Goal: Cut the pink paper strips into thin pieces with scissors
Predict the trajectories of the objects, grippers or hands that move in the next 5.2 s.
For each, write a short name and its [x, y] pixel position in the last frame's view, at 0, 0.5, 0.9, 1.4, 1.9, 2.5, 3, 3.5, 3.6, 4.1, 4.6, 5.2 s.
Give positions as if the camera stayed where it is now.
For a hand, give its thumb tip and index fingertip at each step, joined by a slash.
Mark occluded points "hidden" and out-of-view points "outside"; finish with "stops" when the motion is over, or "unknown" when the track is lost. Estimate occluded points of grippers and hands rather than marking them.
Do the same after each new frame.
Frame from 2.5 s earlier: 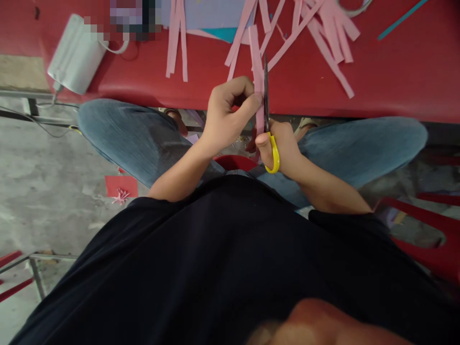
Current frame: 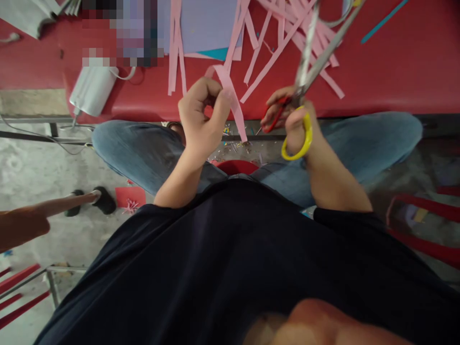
scissors with yellow and red handles: [298, 100] [254, 140] [253, 140] [256, 137] [255, 136] [255, 136] [254, 135] [256, 138] [256, 138] [259, 136] stops
pink paper strip: [231, 96] [232, 91] [230, 90] [238, 96] [239, 97] [238, 97] [237, 96] [236, 94] [234, 94] [243, 98] [246, 99] [248, 103]
left hand: [226, 84]/[219, 106] [231, 84]/[224, 109] [223, 81]/[221, 104] [240, 91]/[231, 112] [240, 90]/[233, 114] [239, 91]/[231, 111] [238, 88]/[229, 111] [240, 99]/[224, 109] [234, 99]/[223, 108] [246, 113]/[233, 114] [250, 121]/[237, 123] [256, 122]/[237, 126]
right hand: [297, 114]/[272, 103] [247, 155]/[243, 152] [246, 154]/[243, 153] [246, 144]/[248, 154] [246, 144]/[252, 154] [246, 144]/[252, 153] [245, 147]/[252, 153] [258, 160]/[248, 157] [257, 159]/[247, 156] [261, 156]/[246, 155] [253, 156]/[249, 153] [249, 145]/[249, 151]

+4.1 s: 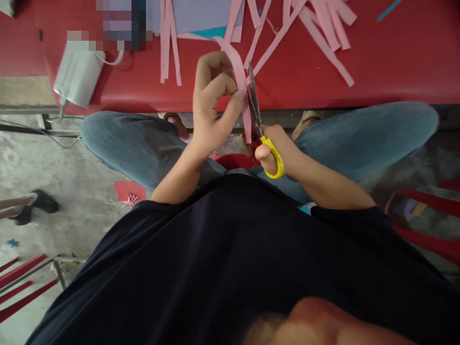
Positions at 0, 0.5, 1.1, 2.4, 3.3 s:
pink paper strip: [242, 84] [246, 86] [248, 91] [237, 86] [232, 82]
left hand: [245, 102]/[231, 104] [249, 112]/[235, 114] [256, 112]/[236, 117] [236, 94]/[225, 107] [239, 103]/[228, 107]
right hand: [260, 151]/[245, 149] [251, 151]/[248, 147] [248, 139]/[249, 145] [247, 142]/[254, 150] [245, 140]/[253, 148]

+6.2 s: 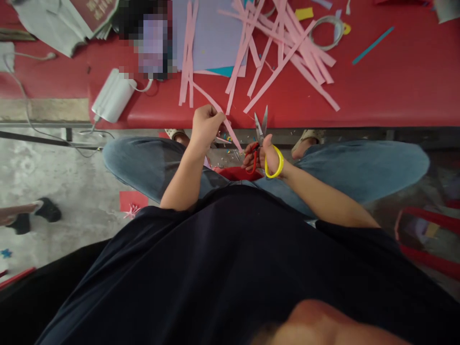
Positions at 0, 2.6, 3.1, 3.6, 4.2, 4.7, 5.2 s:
scissors with yellow and red handles: [262, 142] hidden hidden [339, 59] [333, 68] [287, 141] [264, 143]
pink paper strip: [223, 117] [213, 116] [216, 114] [237, 96] [267, 100] [252, 138] [239, 107]
left hand: [224, 116]/[220, 120] [215, 109]/[213, 98] [217, 107]/[213, 96] [241, 113]/[233, 87] [261, 128]/[260, 104] [261, 123]/[248, 144] [246, 108]/[239, 125]

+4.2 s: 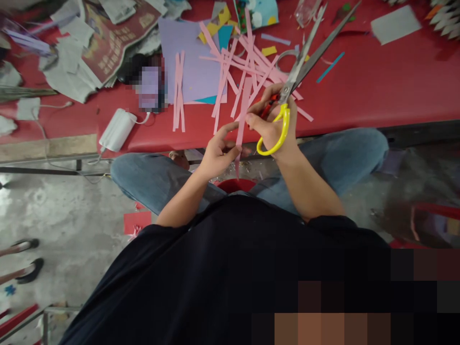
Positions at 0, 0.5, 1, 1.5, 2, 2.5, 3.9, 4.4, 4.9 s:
scissors with yellow and red handles: [285, 96] [264, 154] [245, 158] [243, 162] stops
pink paper strip: [242, 123] [233, 155] [216, 132] [223, 138] stops
left hand: [242, 145]/[239, 125] [238, 142]/[232, 160] [222, 133]/[220, 145] [229, 138]/[223, 149] [230, 140]/[223, 151] [229, 141]/[225, 152] [237, 150]/[230, 159] [235, 148]/[227, 156] [228, 141]/[224, 151]
right hand: [241, 113]/[263, 102] [233, 153]/[247, 147] [241, 174]/[236, 165] [236, 173]/[234, 171] [232, 174]/[234, 171] [231, 173]/[234, 171] [231, 169]/[237, 174] stops

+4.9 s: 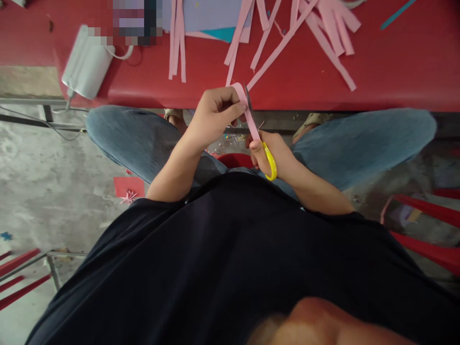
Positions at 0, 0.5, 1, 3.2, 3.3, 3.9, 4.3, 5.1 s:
scissors with yellow and red handles: [258, 132] [257, 132] [261, 128] [255, 122] [254, 123] [259, 114] [295, 91] [284, 96]
pink paper strip: [243, 98] [241, 96] [241, 98] outside stops
right hand: [247, 140]/[247, 149] [242, 140]/[248, 149] [248, 134]/[251, 146] [251, 131]/[260, 108] [252, 129]/[262, 106] [255, 126]/[265, 108] [270, 106]/[289, 88] [261, 113]/[279, 94]

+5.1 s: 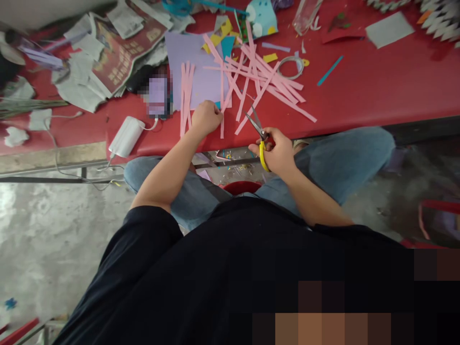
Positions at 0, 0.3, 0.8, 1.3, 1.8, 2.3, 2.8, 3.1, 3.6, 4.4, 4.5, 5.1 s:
scissors with yellow and red handles: [263, 135] [269, 135] [266, 138] [253, 152] [252, 152] [251, 155] [252, 152] [253, 151] [249, 155] [247, 158] stops
pink paper strip: [234, 82] [235, 94] [258, 135] [246, 148] [237, 141] [243, 145] [248, 145] [249, 144] [243, 143] [240, 143] stops
left hand: [219, 117]/[218, 116] [228, 123]/[224, 128] [252, 159]/[246, 166] [248, 151]/[244, 152] [240, 146]/[233, 127] [248, 152]/[238, 130] [253, 159]/[244, 134] [251, 161]/[246, 138] [242, 144]/[240, 149] [244, 148]/[238, 155] stops
right hand: [249, 148]/[260, 134] [252, 142]/[260, 134] [248, 145]/[257, 143] [241, 164]/[251, 149] [247, 159]/[243, 156] [246, 160]/[239, 158] [247, 158]/[241, 159] [248, 157]/[242, 158] [244, 164]/[239, 161] [242, 168]/[241, 165] [241, 169]/[241, 166] [239, 177]/[238, 164]

